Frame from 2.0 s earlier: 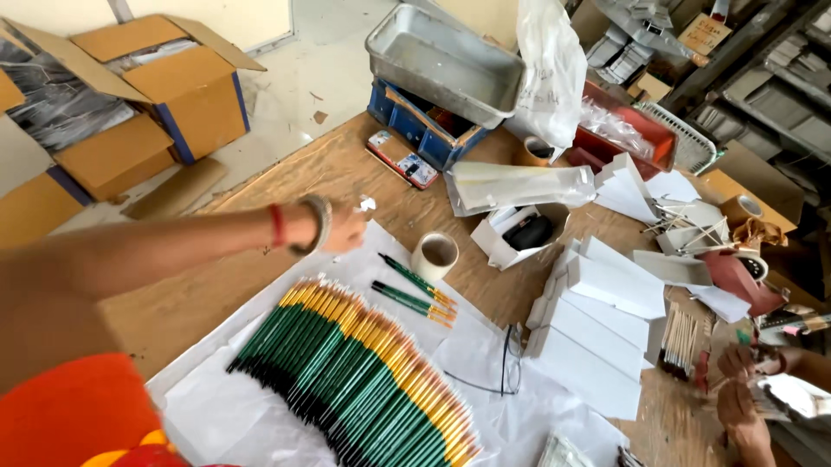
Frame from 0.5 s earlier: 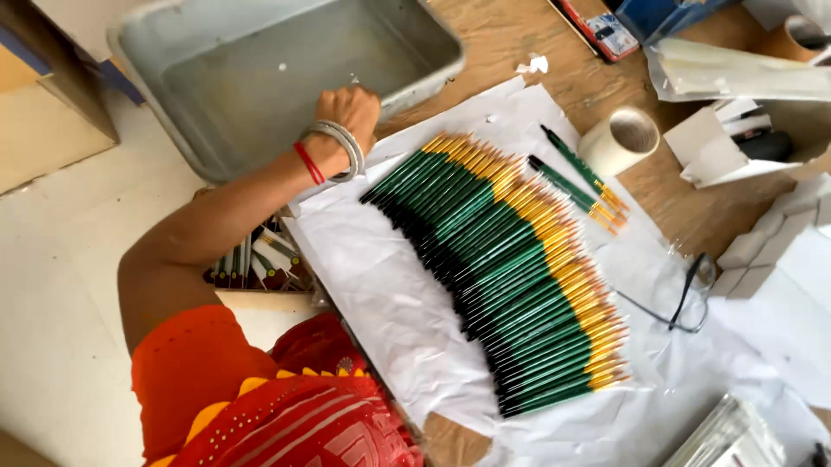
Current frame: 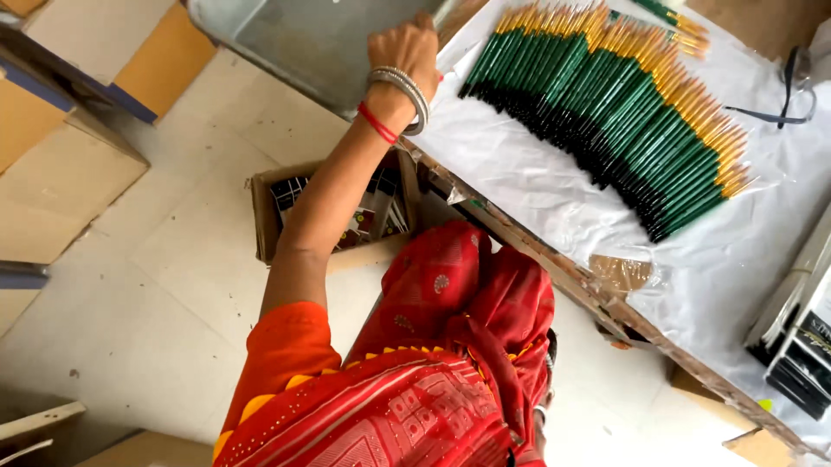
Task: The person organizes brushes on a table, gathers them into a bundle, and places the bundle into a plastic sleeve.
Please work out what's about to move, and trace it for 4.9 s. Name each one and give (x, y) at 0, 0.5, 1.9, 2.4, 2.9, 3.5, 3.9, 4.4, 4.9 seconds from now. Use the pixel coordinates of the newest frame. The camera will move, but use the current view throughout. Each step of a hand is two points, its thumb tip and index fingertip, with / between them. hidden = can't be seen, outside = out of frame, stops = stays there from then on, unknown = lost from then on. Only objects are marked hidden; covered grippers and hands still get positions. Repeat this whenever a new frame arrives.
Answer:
grey metal tray: (318, 32) hidden hidden hidden (376, 286) (467, 299) (477, 295) stops
black-framed eyeglasses: (788, 93) (788, 93) (788, 93) (788, 93) (788, 93) (788, 93) (788, 38) outside (580, 288)
left hand: (432, 65)/(417, 26) (431, 52)/(463, 27) unknown
right hand: (554, 405)/(559, 383) (489, 272)/(488, 256) (510, 417)/(517, 419) (500, 355)/(514, 282) (481, 323)/(483, 299) (737, 245)/(732, 235) (767, 80)/(753, 72) outside (667, 333)/(653, 325)

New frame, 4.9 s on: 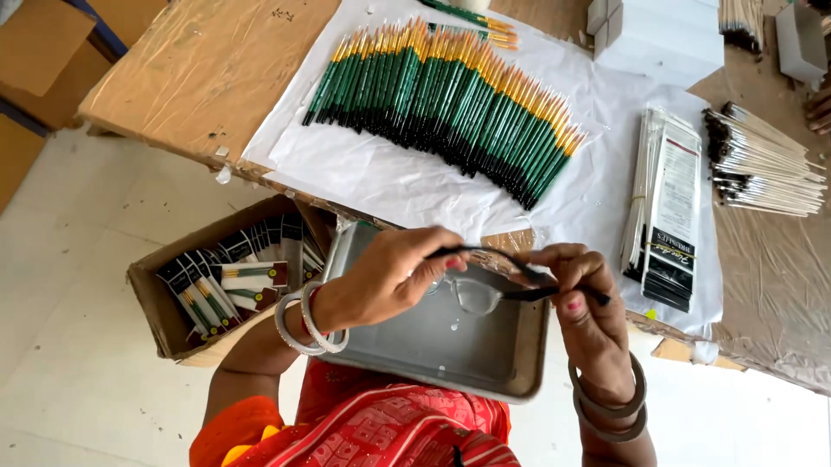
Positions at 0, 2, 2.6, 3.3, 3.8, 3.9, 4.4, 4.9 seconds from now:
thick bunch of green brushes: hidden hidden (563, 179) (550, 207) (535, 192) stops
left hand: (458, 268)/(466, 254) (385, 317)/(383, 311) (430, 205)/(438, 199) (441, 346)/(453, 338) (477, 199)/(482, 190) (509, 172)/(517, 144) (528, 177)/(536, 168) (527, 179)/(536, 164)
right hand: (564, 293)/(554, 289) (640, 342)/(623, 337) (556, 166)/(587, 167) (505, 215)/(507, 204) (485, 221)/(484, 207) stops

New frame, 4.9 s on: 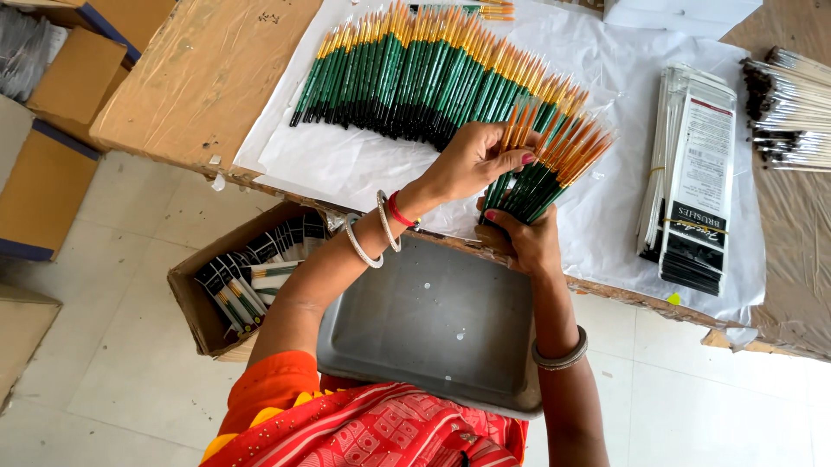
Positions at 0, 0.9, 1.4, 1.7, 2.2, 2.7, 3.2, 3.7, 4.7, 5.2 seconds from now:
thick bunch of green brushes: (543, 175) (583, 184) (544, 182) (540, 194) (547, 194) (599, 194) (581, 202) (557, 203) (625, 195) (571, 214)
small set of green brushes: (509, 156) (305, 127) (231, 131) stops
small set of green brushes: hidden hidden hidden (507, 173) (482, 162) (367, 162) (325, 169) stops
small set of green brushes: hidden hidden hidden hidden hidden hidden hidden (518, 176) (434, 190) (414, 196)
left hand: (531, 161)/(542, 144) (310, 123)/(330, 116) (356, 128)/(368, 110) (522, 183)/(519, 175) (499, 156)/(512, 155) (384, 169)/(401, 153) (416, 144)/(427, 120) (527, 178)/(531, 169) (442, 188)/(457, 174) (473, 184)/(486, 153)
right hand: (489, 213)/(492, 197) (520, 215)/(523, 201) (491, 218)/(486, 205) (478, 225)/(477, 220) (478, 222)/(473, 204) (544, 214)/(530, 212) (526, 222)/(521, 220) (492, 230)/(488, 212) (572, 214)/(555, 217) (527, 227)/(517, 223)

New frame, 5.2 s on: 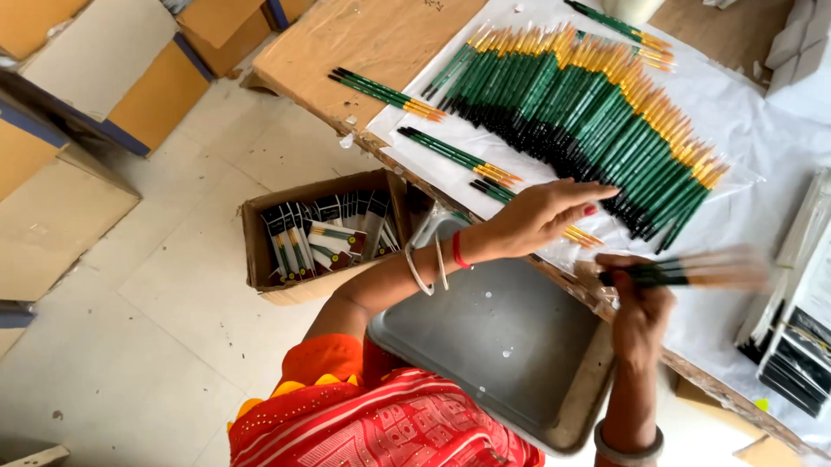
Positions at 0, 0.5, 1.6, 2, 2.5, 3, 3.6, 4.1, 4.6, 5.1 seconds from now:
thick bunch of green brushes: (675, 272) (630, 239) (647, 233) (782, 283) hidden hidden hidden hidden hidden hidden
small set of green brushes: hidden hidden (638, 214) (643, 251) (614, 258) (620, 258) hidden hidden hidden (621, 267)
bunch of green brushes: hidden hidden hidden hidden (660, 195) (695, 201) (691, 286) (692, 287) (696, 284) (774, 350)
small set of green brushes: hidden hidden hidden hidden hidden hidden hidden (667, 253) (664, 250) (630, 245)
left hand: (586, 212)/(610, 186) (666, 241)/(667, 232) (653, 225)/(668, 220) (628, 251)/(621, 255) (627, 281)/(613, 249) (625, 277)/(623, 234) (699, 263)/(724, 238) (697, 265)/(712, 257) (689, 258)/(690, 247) (662, 233)/(676, 215)
right hand: (621, 270)/(612, 264) (575, 264)/(575, 257) (579, 259)/(580, 248) (754, 278)/(746, 264) (655, 184)/(672, 211) (689, 188)/(698, 192) (623, 290)/(629, 277) (606, 294)/(614, 278) (609, 292)/(618, 273) (672, 304)/(684, 289)

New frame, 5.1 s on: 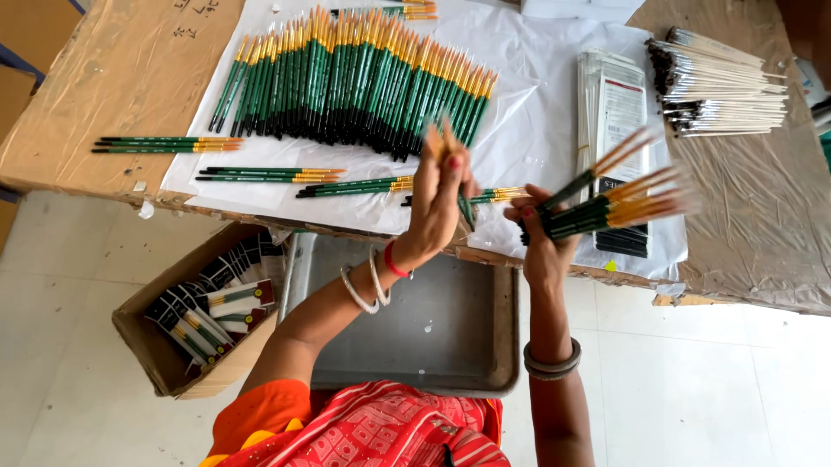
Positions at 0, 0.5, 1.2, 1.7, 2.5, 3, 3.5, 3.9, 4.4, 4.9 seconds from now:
bunch of green brushes: (604, 208) (640, 198) (557, 181) (556, 187) (587, 197) (597, 183) (608, 202) (535, 188) (540, 186) (580, 225)
small set of green brushes: (454, 175) (526, 130) (523, 138) (520, 144) stops
small set of green brushes: hidden hidden hidden (531, 162) (473, 180) (155, 62) (134, 86) (145, 101) stops
small set of green brushes: hidden hidden hidden hidden hidden hidden hidden hidden (509, 169) (482, 173)
left hand: (468, 154)/(475, 133) (520, 137)/(509, 123) (546, 105)/(556, 130) (538, 172)/(553, 161) (502, 192)/(512, 178) (165, 72)/(169, 68) (202, 52)/(195, 35) (515, 188)/(526, 146) (523, 178)/(533, 164) (493, 170)/(503, 163)
right hand: (523, 208)/(525, 190) (609, 227)/(577, 209) (509, 215)/(508, 204) (494, 226)/(499, 207) (516, 221)/(518, 196) (561, 208)/(550, 210) (568, 201)/(564, 205) (485, 227)/(480, 215) (476, 226)/(476, 211) (500, 230)/(502, 207)

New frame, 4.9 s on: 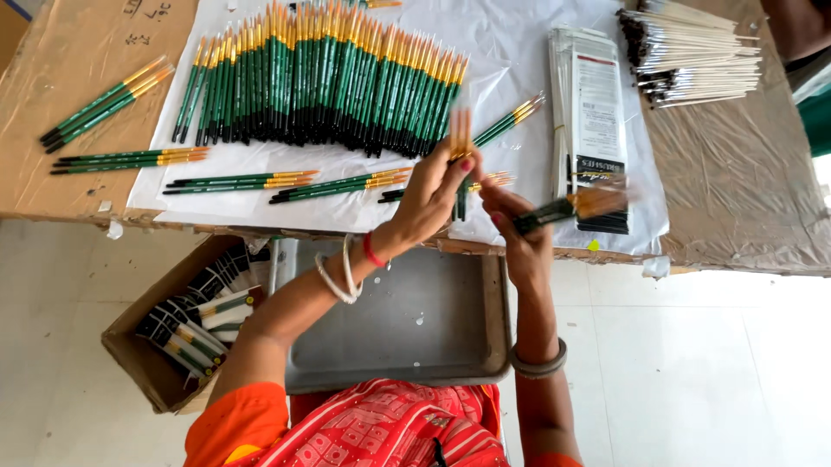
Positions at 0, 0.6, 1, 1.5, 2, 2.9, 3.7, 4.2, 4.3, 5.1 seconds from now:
bunch of green brushes: (565, 208) (693, 246) (634, 230) (571, 199) (553, 184) (389, 251) (678, 315) (683, 245) (631, 209) hidden
small set of green brushes: (461, 162) (496, 206) (494, 208) (491, 212) (477, 208) (486, 202) (486, 202) (486, 202) (486, 202) hidden
printed plastic brush sleeve: (597, 130) (597, 130) (597, 130) (597, 130) (597, 130) (597, 130) (597, 130) (604, 104) (606, 98) outside
left hand: (472, 158)/(482, 151) (499, 217)/(483, 204) (497, 221)/(487, 206) (485, 202)/(486, 190) (459, 200)/(461, 192) (381, 233)/(387, 228) (577, 213)/(576, 200) (609, 152)/(598, 156) (627, 149)/(615, 143) (755, 197)/(802, 166)
right hand: (486, 219)/(486, 195) (676, 285)/(630, 258) (582, 242)/(573, 232) (526, 217)/(526, 207) (510, 223)/(512, 211) (412, 344)/(445, 291) (682, 284)/(639, 305) (639, 225)/(630, 216) (619, 206)/(615, 186) (664, 165)/(655, 187)

